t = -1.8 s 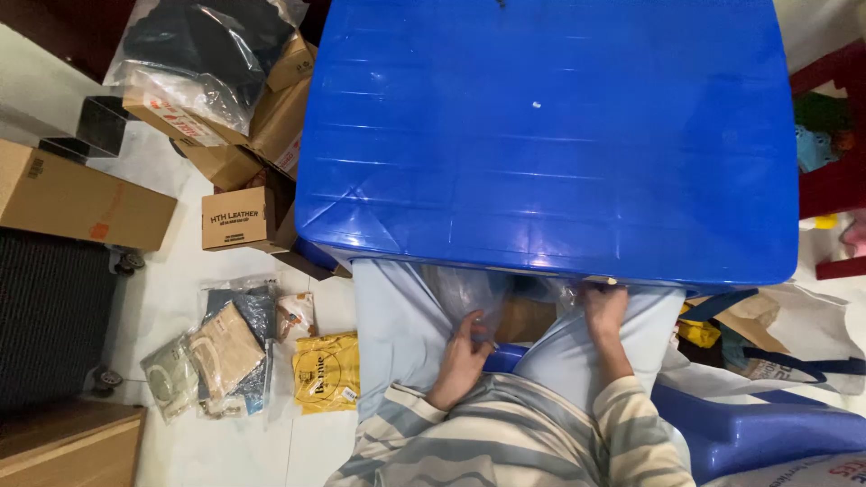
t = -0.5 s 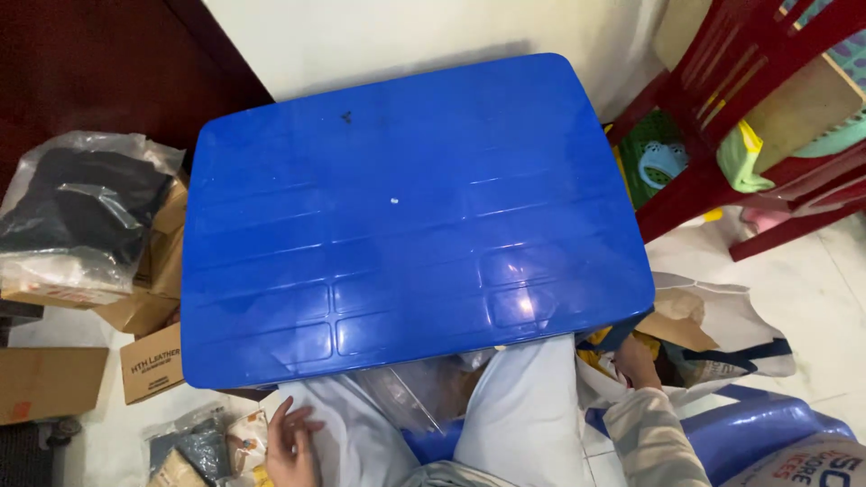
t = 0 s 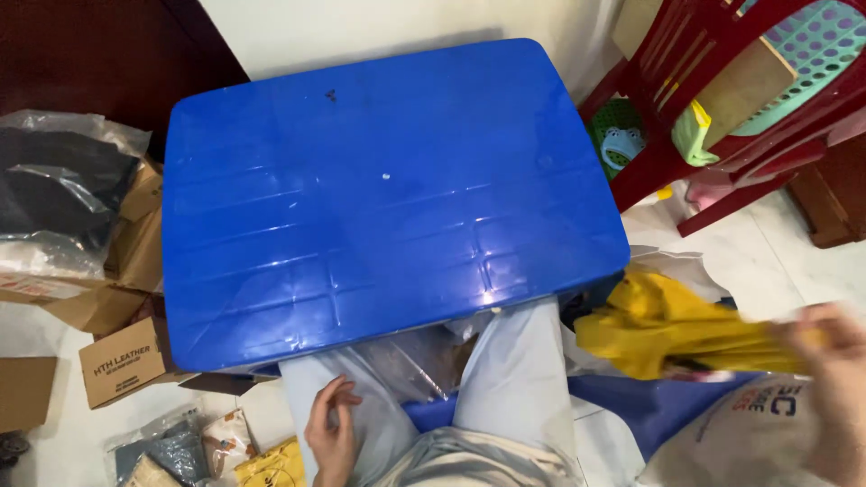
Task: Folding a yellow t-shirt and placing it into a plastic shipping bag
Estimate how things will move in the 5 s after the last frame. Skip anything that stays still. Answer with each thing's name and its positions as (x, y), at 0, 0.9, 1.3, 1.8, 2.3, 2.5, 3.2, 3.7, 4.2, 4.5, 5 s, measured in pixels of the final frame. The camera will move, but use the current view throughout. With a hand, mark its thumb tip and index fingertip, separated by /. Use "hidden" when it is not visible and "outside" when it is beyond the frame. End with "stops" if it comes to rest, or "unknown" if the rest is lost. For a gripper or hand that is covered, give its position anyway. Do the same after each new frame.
yellow t-shirt with pink bear print: (670, 331) (408, 306) (388, 252) (381, 282) (381, 282) (381, 282) (381, 282) (381, 282) (381, 282) (381, 282) (381, 274)
left hand: (339, 397)/(342, 380) (319, 276)/(320, 245) (325, 289)/(294, 262) unknown
right hand: (793, 336)/(796, 332) (545, 18)/(529, 17) (460, 214)/(460, 185) (473, 210)/(466, 191) (469, 214)/(463, 197) (470, 217)/(464, 198) (470, 219)/(464, 199) (477, 218)/(468, 202) (498, 245)/(485, 232) (488, 352)/(475, 348) (440, 341)/(439, 319)

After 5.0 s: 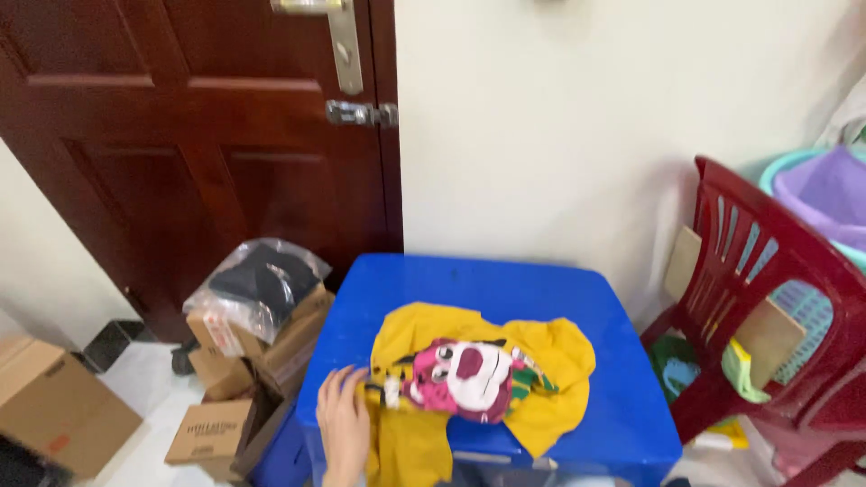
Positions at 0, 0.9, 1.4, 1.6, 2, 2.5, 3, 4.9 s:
yellow t-shirt with pink bear print: (471, 381) (455, 368) (492, 386) (487, 386) (492, 389) (498, 367) (501, 369) hidden
left hand: (358, 397)/(366, 372) (378, 407)/(372, 408) (386, 464)/(385, 458) (357, 463)/(354, 445) outside/(317, 468) (336, 359)/(344, 357) (378, 348)/(377, 332) unknown
right hand: (499, 476)/(501, 453) (611, 339)/(603, 336) (667, 378)/(673, 360) (641, 452)/(644, 462) (639, 440)/(640, 442) (635, 329)/(636, 335) (597, 389)/(608, 406) unknown

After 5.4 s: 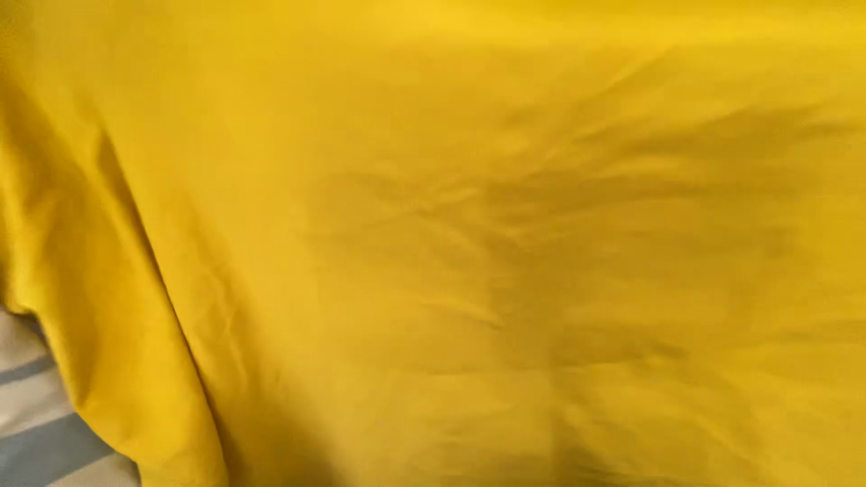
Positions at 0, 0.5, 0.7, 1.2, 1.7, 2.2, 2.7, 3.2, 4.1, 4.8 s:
yellow t-shirt with pink bear print: hidden (523, 256) (513, 234) (521, 309) (514, 312) (505, 306) (506, 301) (490, 293) (511, 289) (507, 296)

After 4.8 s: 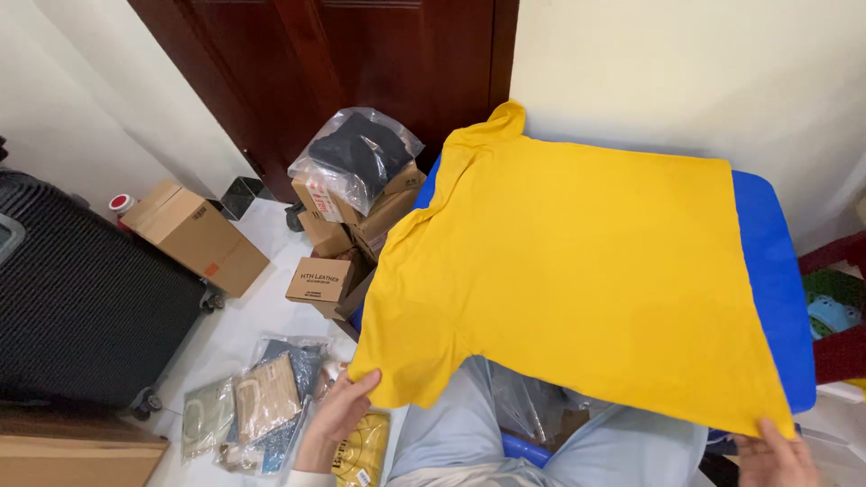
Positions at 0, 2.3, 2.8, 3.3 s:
left hand: (379, 374)/(388, 359) (378, 279)/(384, 277) (419, 354)/(424, 345) (393, 383)/(382, 370)

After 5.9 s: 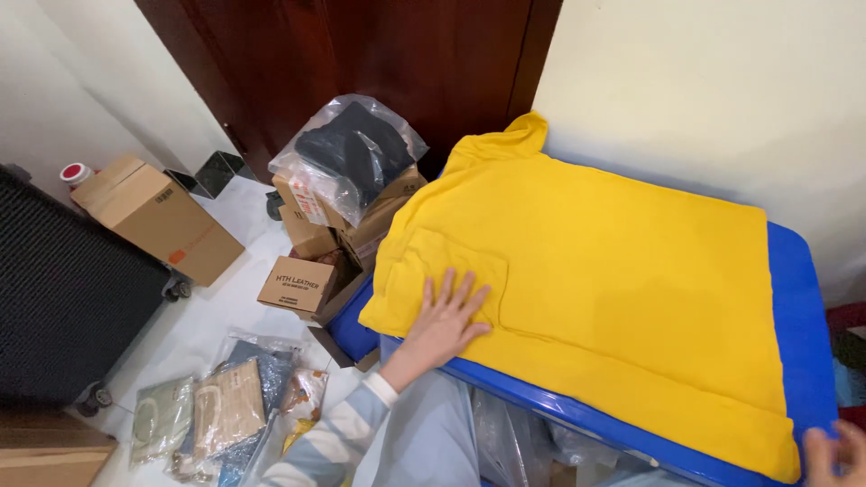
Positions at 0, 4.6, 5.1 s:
left hand: (491, 327)/(489, 288) (409, 299)/(400, 268) (410, 300)/(400, 268)

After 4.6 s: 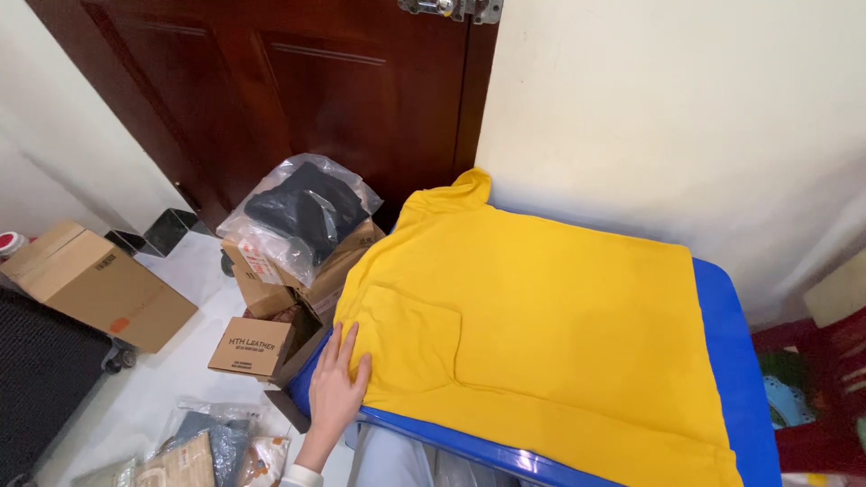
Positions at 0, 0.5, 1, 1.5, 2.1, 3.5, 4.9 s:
left hand: (366, 357)/(355, 325) (367, 357)/(356, 325) (367, 356)/(357, 323) (364, 356)/(353, 323) (366, 355)/(356, 322) (336, 371)/(319, 350) (327, 396)/(319, 369)

